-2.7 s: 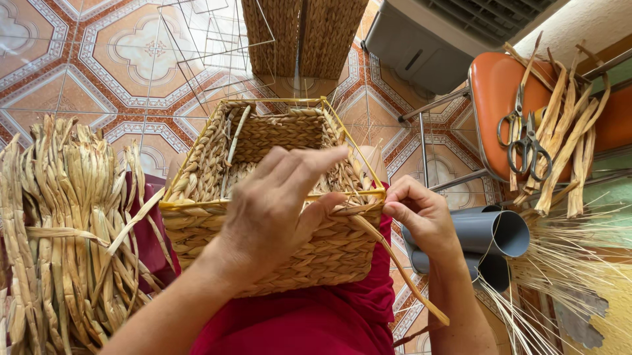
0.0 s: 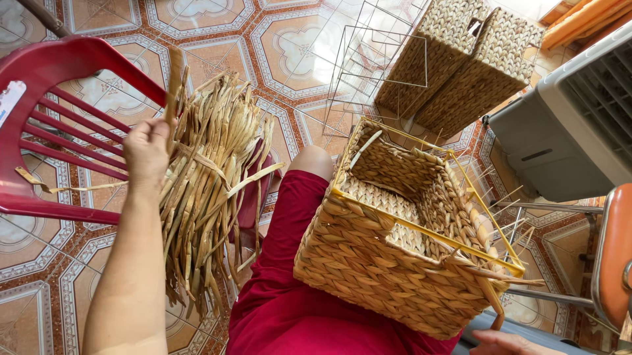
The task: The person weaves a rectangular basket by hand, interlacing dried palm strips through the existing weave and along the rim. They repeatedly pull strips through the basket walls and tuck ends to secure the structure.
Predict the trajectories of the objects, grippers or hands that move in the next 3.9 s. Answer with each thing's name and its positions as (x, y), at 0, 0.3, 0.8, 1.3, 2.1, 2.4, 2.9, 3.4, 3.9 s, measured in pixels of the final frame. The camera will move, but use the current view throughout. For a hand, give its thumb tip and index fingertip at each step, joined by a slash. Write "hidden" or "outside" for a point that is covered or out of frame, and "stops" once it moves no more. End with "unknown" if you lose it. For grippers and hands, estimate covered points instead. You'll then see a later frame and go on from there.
rectangular woven basket: (400, 232) (400, 232) (400, 232) (380, 213) (373, 211) stops
thin dried palm strip: (492, 298) (492, 298) (492, 298) (492, 298) (503, 334) (493, 322) (480, 304) (498, 230) (545, 183)
thick dried palm strip: (173, 104) (187, 94) outside outside (625, 354) outside (570, 314) outside (509, 300)
left hand: (164, 119)/(171, 125) (204, 130)/(219, 130) outside (504, 282)/(519, 267) (485, 285)/(500, 284) (489, 282)/(506, 285) (508, 276)/(514, 268) (497, 311)/(522, 308) (492, 305)/(520, 299)
right hand: (510, 348)/(479, 333) (528, 352)/(510, 320) outside outside (513, 294)/(522, 277) (500, 278)/(512, 271) (512, 335)/(516, 322) (523, 296)/(537, 284) (500, 288)/(519, 281)

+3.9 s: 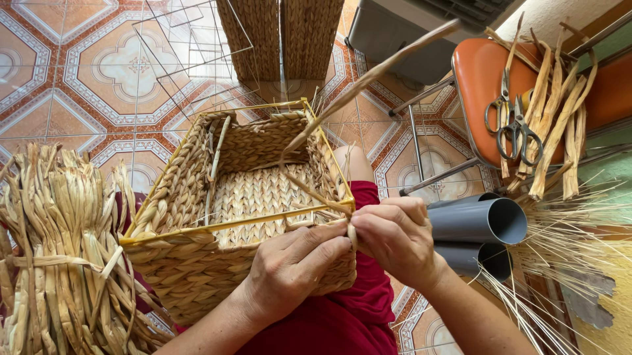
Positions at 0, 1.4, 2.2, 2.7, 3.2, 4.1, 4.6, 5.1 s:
rectangular woven basket: (242, 209) (243, 206) (253, 205) (250, 205) (251, 208) (316, 185) (302, 182) (299, 181)
thin dried palm strip: (341, 101) (262, 152) (414, 190) (390, 181) (342, 206) (272, 243) (261, 237) (255, 238)
thick dried palm strip: (352, 235) (382, 246) (385, 243) (385, 234) (332, 210) (249, 173) (205, 158) (151, 155)
left hand: (334, 251)/(347, 234) (331, 224)/(335, 206) (329, 231)/(331, 197) (347, 208)/(364, 147) (369, 197)/(379, 165) (186, 168)/(174, 123) (187, 167)/(176, 145) (190, 164)/(184, 156)
right hand: (349, 223)/(350, 212) (374, 187)/(366, 189) (471, 176)/(488, 169) (382, 239)/(376, 216) (364, 198)/(363, 185) (408, 198)/(412, 181) (384, 200)/(399, 185) (285, 195)/(267, 209)

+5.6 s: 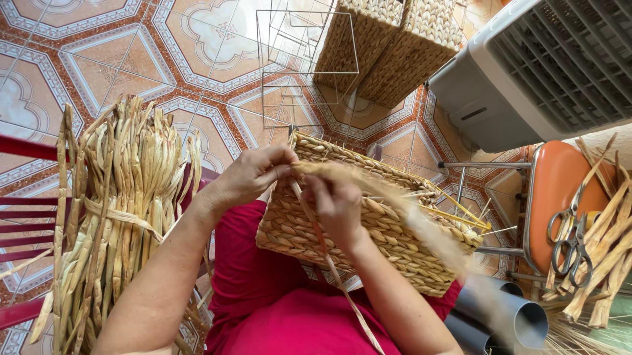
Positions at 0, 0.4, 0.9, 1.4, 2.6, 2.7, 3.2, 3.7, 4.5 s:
thin dried palm strip: (331, 264) (325, 264) (333, 246) (425, 197) (350, 194) (352, 195) (325, 183) (341, 239) (333, 206)
thick dried palm strip: (395, 202) (348, 194) (393, 223) hidden hidden (448, 237) (442, 246) (427, 231) (398, 231)
left hand: (294, 168)/(298, 162) (304, 174)/(312, 172) (303, 168)/(311, 170) (308, 167)/(310, 168) (322, 185)/(325, 168) (331, 175)/(322, 169) (320, 167)/(321, 166) (328, 184)/(340, 173) (328, 172)/(327, 170)
right hand: (308, 172)/(304, 164) (347, 203)/(355, 184) (326, 231)/(316, 219) (316, 178)/(314, 173) (368, 208)/(369, 199) (368, 213)/(367, 193) (326, 195)/(325, 187) (378, 226)/(383, 208) (339, 228)/(341, 220)

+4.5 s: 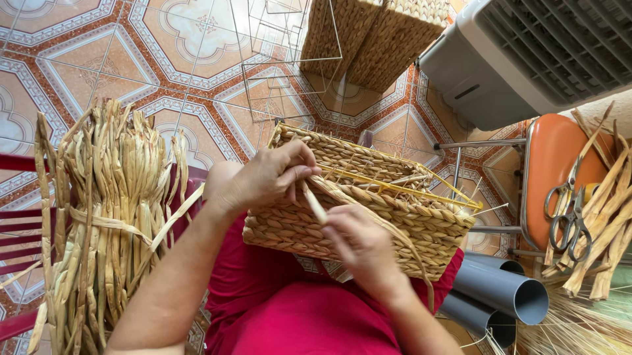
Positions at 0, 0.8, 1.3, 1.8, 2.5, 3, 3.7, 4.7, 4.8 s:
rectangular woven basket: (355, 203) (357, 205) (359, 202) (347, 210) (356, 206) (340, 203) (359, 205) stops
thin dried palm strip: (314, 205) (333, 188) (356, 195) (362, 215) (359, 206) (359, 206) hidden hidden hidden
thick dried palm strip: (385, 225) (345, 248) (350, 241) (348, 235) (348, 235) (348, 235) (363, 234) (327, 204) (333, 216)
long dried palm strip: hidden hidden hidden hidden (65, 221) (368, 248) (399, 208) (421, 224) (424, 227)
left hand: (310, 171)/(309, 169) (320, 175)/(317, 174) (325, 173)/(328, 171) (230, 176)/(229, 166) (95, 203)/(90, 207) (317, 266)/(323, 259) (325, 180)/(329, 170) (325, 173)/(321, 168) (331, 172)/(327, 161)
right hand: (322, 226)/(324, 218) (331, 196)/(338, 188) (372, 208)/(385, 213) (415, 244)/(416, 238) (441, 245)/(441, 230) (412, 245)/(404, 215) (457, 234)/(462, 223) (339, 215)/(348, 209) (342, 232)/(351, 222)

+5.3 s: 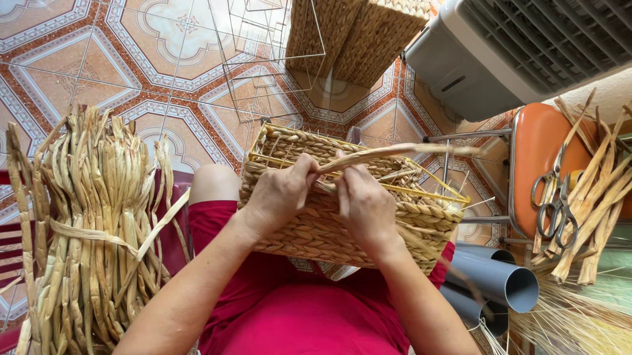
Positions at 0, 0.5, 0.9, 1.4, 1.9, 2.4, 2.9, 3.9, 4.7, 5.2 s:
thick dried palm strip: (390, 150) (351, 187) (353, 192) (352, 192) (390, 146) (359, 241) (361, 239) (413, 207) (375, 194) (360, 207)
long dried palm strip: (449, 266) (361, 264) (356, 259) (481, 261) (456, 231) (370, 198) (376, 200) (359, 193) (366, 219) (378, 197)
left hand: (317, 174)/(310, 170) (324, 176)/(325, 176) (313, 162)/(314, 156) (334, 194)/(340, 184) (329, 181)/(328, 173) (345, 191)/(353, 187) (339, 190)/(335, 175) (351, 183)/(347, 178) (345, 185)/(336, 169) (356, 176)/(357, 161)
right hand: (338, 178)/(338, 168) (355, 202)/(367, 182) (367, 205)/(381, 198) (378, 205)/(374, 190) (346, 183)/(347, 173) (364, 213)/(382, 192) (372, 222)/(380, 215) (362, 202)/(365, 193) (387, 226)/(403, 208) (386, 229)/(390, 225)

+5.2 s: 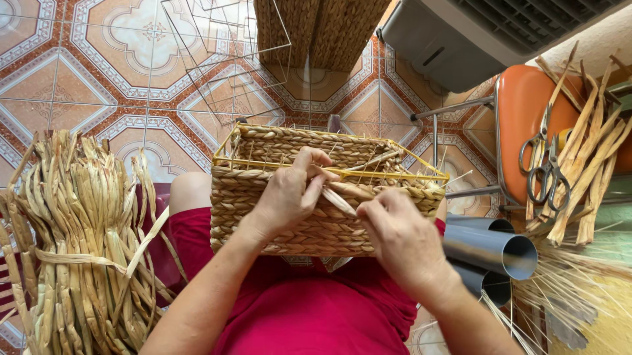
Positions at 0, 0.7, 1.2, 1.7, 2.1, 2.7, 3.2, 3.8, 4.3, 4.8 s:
rectangular woven basket: (326, 193) (322, 199) (320, 199) (319, 200) (318, 199) (316, 202) (320, 203) stops
thick dried palm strip: (341, 202) (355, 245) (357, 241) hidden hidden hidden hidden hidden hidden hidden
long dried palm strip: (354, 190) (270, 119) (235, 157) (258, 185) (339, 155) (345, 178) (368, 173) (360, 169) (453, 148) (369, 199)
left hand: (325, 172)/(324, 157) (332, 215)/(325, 204) (334, 202)/(330, 194) (324, 188)/(319, 179) (326, 191)/(322, 183) (321, 191)/(315, 179) (368, 201)/(364, 176) (340, 182)/(334, 171) (315, 207)/(323, 182) (308, 207)/(327, 185)
right hand: (361, 221)/(364, 217) (331, 202)/(328, 185) (346, 149)/(333, 141) (346, 170)/(340, 176) (352, 173)/(351, 172) (357, 175)/(348, 176) (367, 171)/(355, 165) (369, 174)/(357, 170) (340, 171)/(350, 169) (390, 217)/(381, 195)

